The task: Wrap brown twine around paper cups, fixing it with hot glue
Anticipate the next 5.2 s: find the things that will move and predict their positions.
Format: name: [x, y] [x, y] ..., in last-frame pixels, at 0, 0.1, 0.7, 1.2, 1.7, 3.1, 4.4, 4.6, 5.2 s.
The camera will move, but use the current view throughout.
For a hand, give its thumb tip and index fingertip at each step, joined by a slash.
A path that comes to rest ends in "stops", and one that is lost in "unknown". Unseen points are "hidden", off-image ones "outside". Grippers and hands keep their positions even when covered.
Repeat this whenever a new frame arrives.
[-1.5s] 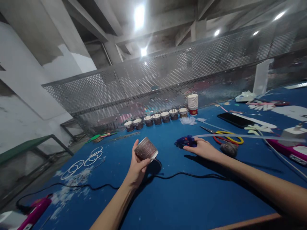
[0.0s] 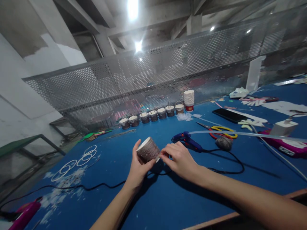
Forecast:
left hand: [155, 159]/[141, 141] [155, 159]/[141, 141] [155, 160]/[143, 140] [153, 159]/[141, 139] [155, 159]/[142, 140] [157, 164]/[143, 139] [154, 156]/[147, 143] stops
right hand: [160, 154]/[162, 159] [160, 154]/[162, 158] [162, 155]/[164, 158] [162, 159]/[164, 158] [162, 157]/[163, 161] [167, 162]/[165, 166] [163, 161]/[163, 160] [164, 158]/[164, 162] [165, 160]/[165, 163]

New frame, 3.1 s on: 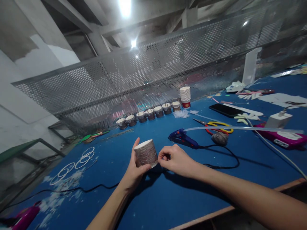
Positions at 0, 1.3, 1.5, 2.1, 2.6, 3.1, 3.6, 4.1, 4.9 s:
blue hot glue gun: [181, 136] [181, 136] [181, 136] [181, 136] [181, 136] [181, 136] [181, 136] [180, 144] [177, 163]
left hand: [151, 164]/[138, 139] [148, 156]/[142, 142] [149, 156]/[143, 143] [149, 157]/[143, 142] [149, 158]/[142, 141] [144, 155]/[144, 143] [144, 154]/[139, 141] [148, 157]/[134, 138] [148, 156]/[131, 139]
right hand: [162, 161]/[161, 165] [158, 161]/[158, 159] [159, 158]/[159, 161] [161, 159]/[160, 162] [162, 159]/[161, 163] [163, 150]/[162, 154] [191, 147]/[195, 147] unknown

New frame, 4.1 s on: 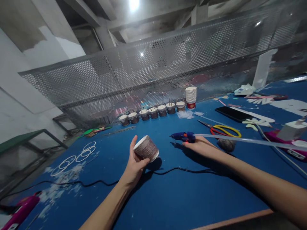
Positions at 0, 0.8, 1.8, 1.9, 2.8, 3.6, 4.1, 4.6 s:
blue hot glue gun: [184, 146] [179, 165] [179, 167] [178, 168] [181, 167] [181, 166] [180, 167] [183, 158]

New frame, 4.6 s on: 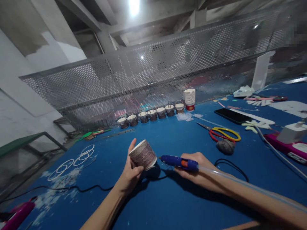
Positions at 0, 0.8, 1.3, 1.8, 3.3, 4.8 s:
blue hot glue gun: [180, 163] [185, 143] stops
left hand: [144, 164]/[133, 140] [141, 157]/[132, 141] [145, 160]/[137, 144] [146, 163]/[139, 144] [147, 168]/[140, 142] [149, 160]/[139, 143]
right hand: [176, 168]/[183, 173] [191, 149]/[194, 148] [161, 164]/[158, 164] [157, 159]/[158, 164] [163, 161]/[162, 165] [155, 168]/[159, 169]

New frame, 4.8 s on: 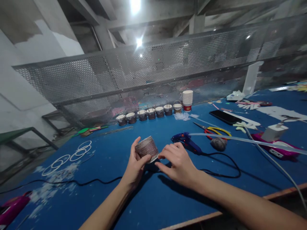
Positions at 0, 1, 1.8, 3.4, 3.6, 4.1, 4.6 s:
twine-wrapped paper cup: [147, 149] [143, 147] [137, 145] stops
ball of brown twine: [219, 144] [219, 144] [219, 144] [219, 144] [219, 144] [220, 142] [228, 165]
left hand: [151, 153]/[140, 138] [147, 151]/[135, 138] [140, 147]/[130, 138] [113, 143]/[116, 143] [117, 145]/[117, 145] [143, 177]/[143, 177] [146, 201]/[155, 191]
right hand: [157, 160]/[160, 161] [165, 155]/[163, 159] [190, 142]/[192, 143] [235, 143]/[228, 146] [238, 143]/[228, 143] [220, 144]/[219, 137] [227, 172]/[223, 156]

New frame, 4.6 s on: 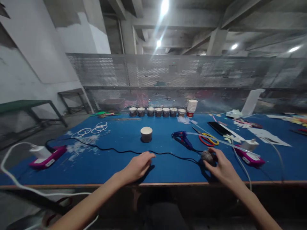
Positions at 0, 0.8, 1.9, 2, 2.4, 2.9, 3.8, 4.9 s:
ball of brown twine: [208, 157] [158, 145] [160, 146] [159, 146] [157, 146] [157, 147] [161, 141] [161, 141]
left hand: [150, 162]/[156, 159] [155, 147]/[155, 142] [153, 139]/[151, 142] [154, 139]/[151, 141] [154, 139]/[152, 141] [154, 138]/[153, 140] [147, 136]/[144, 128] [143, 131]/[140, 127]
right hand: [205, 159]/[206, 149] [157, 148]/[154, 138] [155, 152]/[155, 140] [153, 147]/[153, 144] [153, 139]/[151, 143] [157, 140]/[151, 138] [161, 128]/[160, 132] [152, 168]/[146, 167]

